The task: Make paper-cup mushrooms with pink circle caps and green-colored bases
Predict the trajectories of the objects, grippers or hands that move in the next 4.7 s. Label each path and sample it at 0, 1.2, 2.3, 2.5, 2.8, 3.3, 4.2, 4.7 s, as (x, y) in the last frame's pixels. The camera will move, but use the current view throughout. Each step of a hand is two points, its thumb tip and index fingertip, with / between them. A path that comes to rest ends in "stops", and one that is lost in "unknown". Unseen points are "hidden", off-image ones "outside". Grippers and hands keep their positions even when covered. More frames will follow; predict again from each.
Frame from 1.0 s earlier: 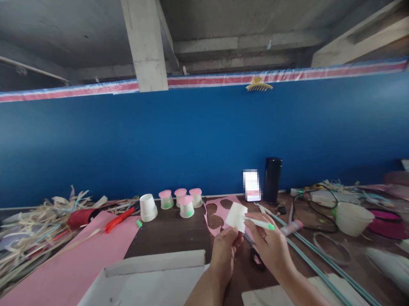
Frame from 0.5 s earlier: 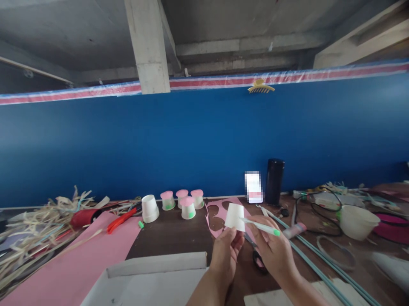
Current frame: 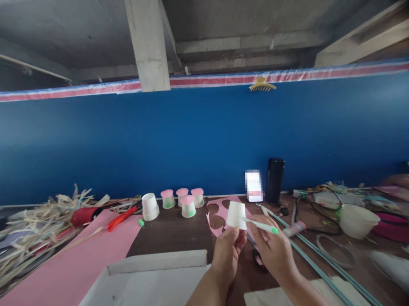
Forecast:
left hand: (236, 227)/(240, 226) (242, 227)/(244, 233) (243, 228)/(245, 236) (242, 228)/(244, 233) stops
right hand: (251, 225)/(247, 218) (247, 229)/(244, 225) (248, 228)/(245, 226) (250, 224)/(248, 220) (250, 223)/(248, 219) (247, 226)/(245, 224) stops

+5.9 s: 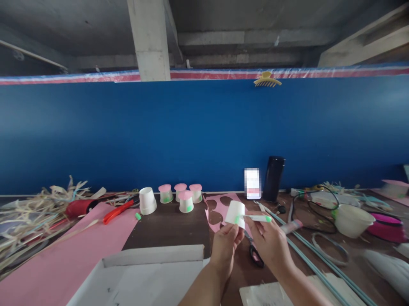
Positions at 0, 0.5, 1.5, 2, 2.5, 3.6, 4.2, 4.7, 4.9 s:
left hand: (240, 224)/(242, 229) (238, 223)/(239, 228) (237, 223)/(239, 225) (237, 222)/(239, 227) (236, 223)/(236, 227) (234, 223)/(235, 225) stops

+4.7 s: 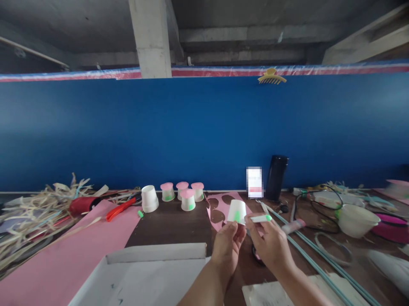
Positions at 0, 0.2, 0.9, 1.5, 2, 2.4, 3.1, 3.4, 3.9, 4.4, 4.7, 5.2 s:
right hand: (248, 221)/(247, 220) (250, 219)/(249, 215) (249, 221)/(250, 219) (249, 219)/(249, 218) (249, 221)/(249, 218) (253, 215)/(252, 212) (250, 217)/(249, 213) (249, 219)/(249, 215) stops

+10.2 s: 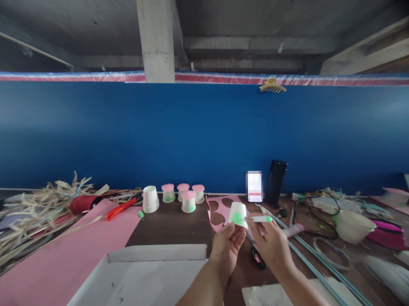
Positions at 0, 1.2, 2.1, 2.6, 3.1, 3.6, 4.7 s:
left hand: (233, 224)/(234, 223) (232, 223)/(233, 223) (231, 223)/(233, 223) (231, 224)/(233, 223) (232, 224)/(234, 223) (230, 224)/(231, 223) (241, 226)/(237, 230)

